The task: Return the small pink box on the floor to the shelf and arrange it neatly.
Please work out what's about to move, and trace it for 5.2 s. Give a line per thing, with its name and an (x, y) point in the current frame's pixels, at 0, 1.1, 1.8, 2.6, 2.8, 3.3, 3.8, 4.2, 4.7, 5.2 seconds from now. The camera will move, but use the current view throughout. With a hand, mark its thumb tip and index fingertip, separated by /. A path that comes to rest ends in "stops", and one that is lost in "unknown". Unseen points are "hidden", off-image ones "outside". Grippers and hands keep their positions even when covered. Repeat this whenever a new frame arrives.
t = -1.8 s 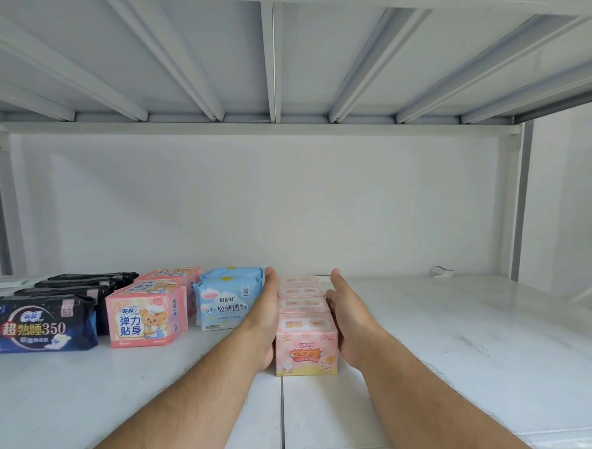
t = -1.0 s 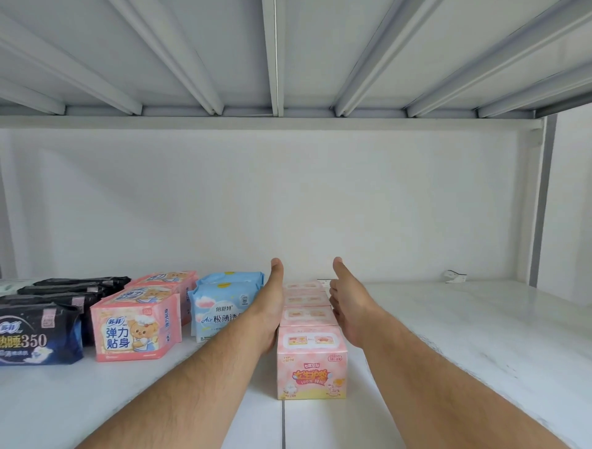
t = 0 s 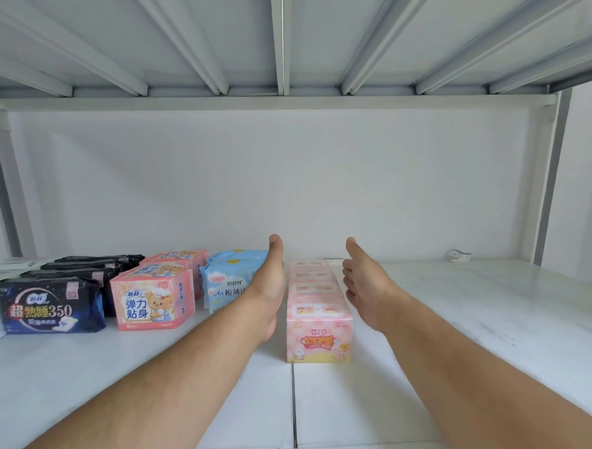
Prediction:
light blue pad pack: (228, 284) (228, 284) (227, 286) (232, 285) (231, 284) (231, 284) (213, 279) stops
pink pad pack with bear: (153, 298) (153, 298) (153, 298) (153, 298) (153, 298) (153, 298) (153, 298) (153, 298) (135, 300) (130, 300)
left hand: (279, 234)/(301, 267) (285, 308)/(274, 291) (190, 272)/(199, 266) (206, 265)/(209, 274) (209, 258)/(213, 263) (219, 256)/(228, 251) (190, 233)/(200, 224) (115, 254)/(136, 253) (122, 280)/(140, 280) (119, 273)/(139, 270)
right hand: (346, 236)/(343, 261) (337, 303)/(344, 285) (260, 266)/(263, 257) (252, 271)/(255, 255) (248, 262)/(255, 250) (253, 254)/(257, 261) (239, 237)/(249, 254) (172, 250)/(177, 244) (150, 278)/(158, 275) (152, 272)/(154, 277)

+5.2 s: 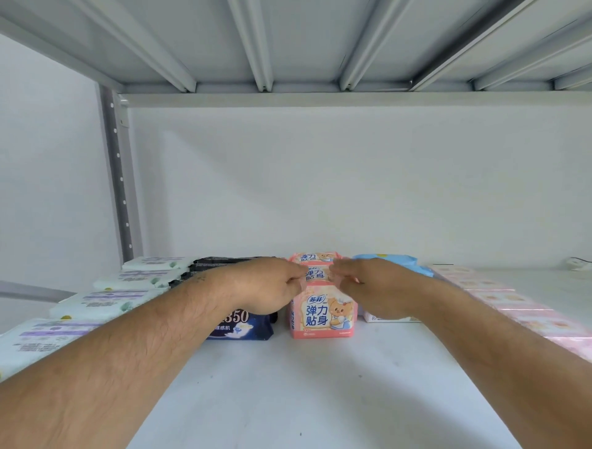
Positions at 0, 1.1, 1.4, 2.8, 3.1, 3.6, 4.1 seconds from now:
pink pad pack with bear: (323, 308) (310, 308) stops
left hand: (303, 279)/(306, 275) (231, 262)/(240, 244) (198, 273)/(210, 273) (219, 275)/(217, 264) (188, 242)/(199, 226) (170, 296)/(187, 294) (116, 280)/(145, 256)
right hand: (336, 278)/(328, 283) (335, 245)/(322, 238) (289, 281)/(287, 298) (253, 267)/(259, 277) (247, 238)/(248, 228) (264, 305)/(243, 292) (209, 328)/(218, 298)

